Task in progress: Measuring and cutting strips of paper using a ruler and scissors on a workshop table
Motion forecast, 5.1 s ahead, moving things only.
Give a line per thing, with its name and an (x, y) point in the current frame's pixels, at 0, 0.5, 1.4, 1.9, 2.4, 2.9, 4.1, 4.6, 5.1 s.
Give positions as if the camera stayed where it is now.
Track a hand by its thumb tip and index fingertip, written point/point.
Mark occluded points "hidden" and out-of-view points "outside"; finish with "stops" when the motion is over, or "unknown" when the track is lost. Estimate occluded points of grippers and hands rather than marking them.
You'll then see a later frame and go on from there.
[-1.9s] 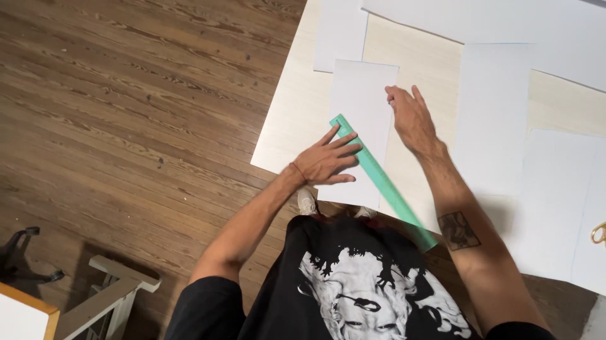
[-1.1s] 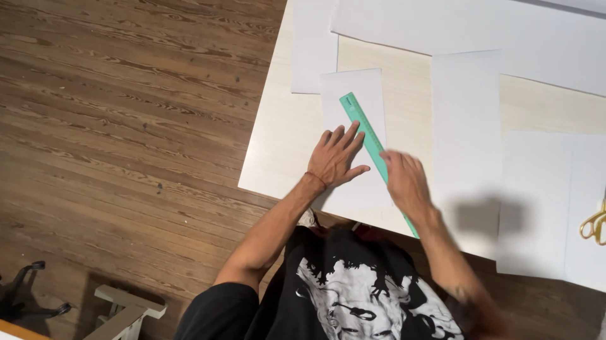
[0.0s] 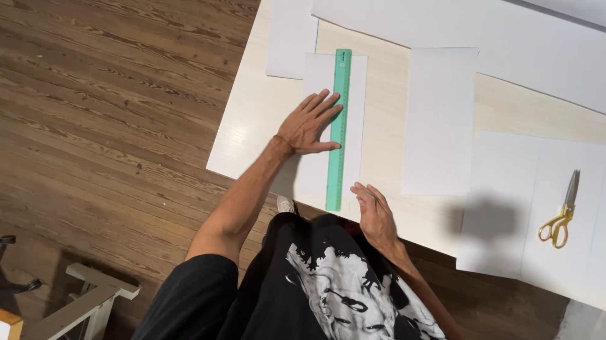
small blue marking chalk: hidden hidden hidden (383, 173) (365, 133) (371, 117) hidden hidden hidden
right hand: (359, 199)/(355, 195) (360, 202)/(357, 201) (361, 202)/(357, 200) (387, 172)/(386, 168) (366, 131)/(368, 128) (372, 113)/(375, 110) (361, 56)/(357, 57) (360, 65)/(356, 66) (359, 77)/(357, 80)

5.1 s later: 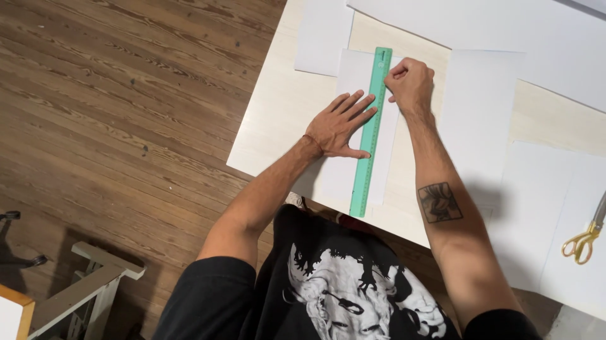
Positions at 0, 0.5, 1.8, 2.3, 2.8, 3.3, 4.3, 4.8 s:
green plastic ruler: (370, 132) (369, 133) (363, 131) (356, 120) (409, 139) (417, 136) stops
gold-handled scissors: (592, 232) (592, 232) (592, 232) (598, 230) outside (486, 227) (353, 221) (362, 226)
small blue marking chalk: hidden hidden (514, 191) (523, 202) stops
left hand: (369, 159)/(376, 107) (371, 159)/(377, 108) (366, 186)/(360, 159) (348, 176)/(336, 156) (407, 195)/(391, 177) (308, 185)/(291, 179) (348, 189)/(345, 207) (357, 200)/(352, 207)
right hand: (393, 79)/(392, 82) (378, 138)/(380, 141) (523, 190)/(524, 187) (581, 250)/(587, 242) (578, 240)/outside (495, 248)/(462, 240) (345, 235)/(333, 250) (353, 232)/(346, 271)

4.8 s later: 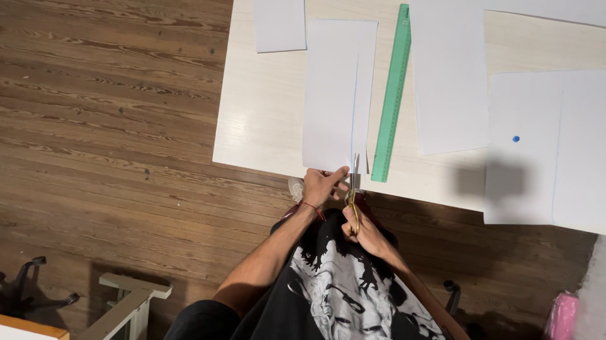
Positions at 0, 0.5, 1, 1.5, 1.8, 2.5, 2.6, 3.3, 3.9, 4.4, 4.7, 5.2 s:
gold-handled scissors: (353, 193) (352, 194) (352, 193) (352, 194) (353, 188) (354, 181) (353, 181) (354, 174) (355, 162) (353, 151) (354, 149) (353, 145)
left hand: (347, 171)/(345, 180) (348, 170)/(344, 179) (347, 172)/(344, 179) (345, 173)/(342, 179) (346, 176)/(342, 181) (344, 179)/(342, 186) (344, 179)/(342, 185) (343, 181)/(340, 187) (346, 179)/(341, 192) (347, 179)/(342, 193) (347, 185)/(340, 197) (356, 199)/(358, 172)
right hand: (346, 201)/(348, 240) (345, 208)/(339, 223) (347, 209)/(342, 222) (346, 209)/(340, 221) (347, 199)/(339, 214) (349, 192)/(337, 205) (347, 193)/(336, 205) (348, 188)/(338, 196) (349, 170)/(335, 187) (348, 162)/(340, 181) (349, 158)/(344, 176) (348, 151)/(343, 172)

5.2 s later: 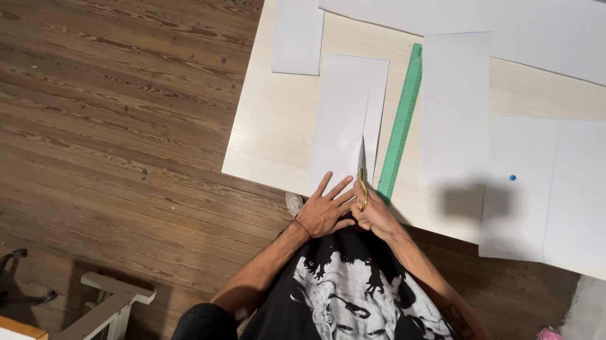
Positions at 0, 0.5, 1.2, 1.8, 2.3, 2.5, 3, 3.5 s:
gold-handled scissors: (362, 172) (362, 162) (365, 141) (367, 118) (369, 99) (370, 92) (369, 86) (402, 87)
right hand: (356, 176)/(349, 196) (354, 169)/(346, 182) (357, 146)/(351, 162) (359, 121)/(355, 138) (360, 103)/(357, 121) (361, 95)/(358, 113) (361, 86)/(362, 108) (397, 89)/(382, 107)

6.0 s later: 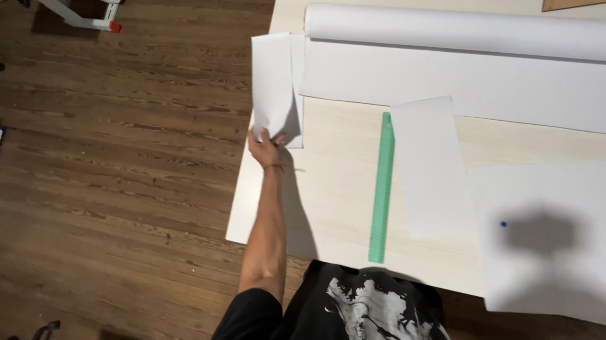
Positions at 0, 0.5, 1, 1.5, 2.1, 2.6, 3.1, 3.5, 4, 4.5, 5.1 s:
green plastic ruler: (383, 187) (383, 187) (383, 187) (383, 187) (383, 187) (383, 187) (383, 187) (383, 187) (383, 187) (383, 187) (396, 217)
gold-handled scissors: hidden hidden (578, 251) (416, 204) (408, 208) (423, 207) (573, 254) outside outside outside outside
white paper strip with blue line: (274, 87) (280, 90) (279, 94) (282, 101) (281, 102) (278, 107) stops
plain white paper strip: (433, 167) (433, 167) (433, 167) (433, 167) (433, 167) (433, 167) (436, 187) (446, 177) (484, 180) (326, 211) (328, 207)
left hand: (261, 127)/(254, 125) (277, 134)/(256, 124) (305, 125)/(271, 100) (306, 115)/(282, 97) (302, 113)/(280, 95) (318, 123)/(304, 102) (410, 137)/(402, 115) (429, 111)/(424, 109) (418, 143)/(416, 147) (303, 142)/(300, 141) (335, 244)/(328, 212)

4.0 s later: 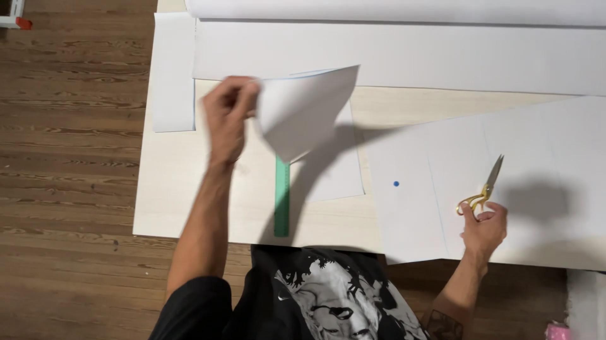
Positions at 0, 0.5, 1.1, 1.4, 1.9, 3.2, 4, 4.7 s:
green plastic ruler: (282, 170) (282, 170) (302, 174) (304, 156) (277, 191) (269, 188) (269, 188) (259, 188)
small blue marking chalk: (396, 183) (396, 183) (396, 183) (396, 183) (396, 183) (396, 183) (401, 180) (285, 159)
plain white paper strip: (301, 109) (210, 174) (215, 171) (203, 159) (198, 158) (201, 159) (198, 161) (194, 157)
left hand: (254, 85)/(257, 90) (195, 109)/(194, 108) (244, 205)/(235, 175) (235, 192)/(234, 179) (247, 215)/(245, 194) (249, 216)/(242, 194) (250, 217)/(241, 194) (244, 214)/(242, 194)
right hand: (462, 204)/(485, 204) (299, 183)/(302, 175) (315, 222)/(321, 195) (324, 209)/(321, 189) (306, 204)/(299, 186) (401, 169)/(408, 160) (404, 183)/(405, 176) (287, 166)/(289, 155)

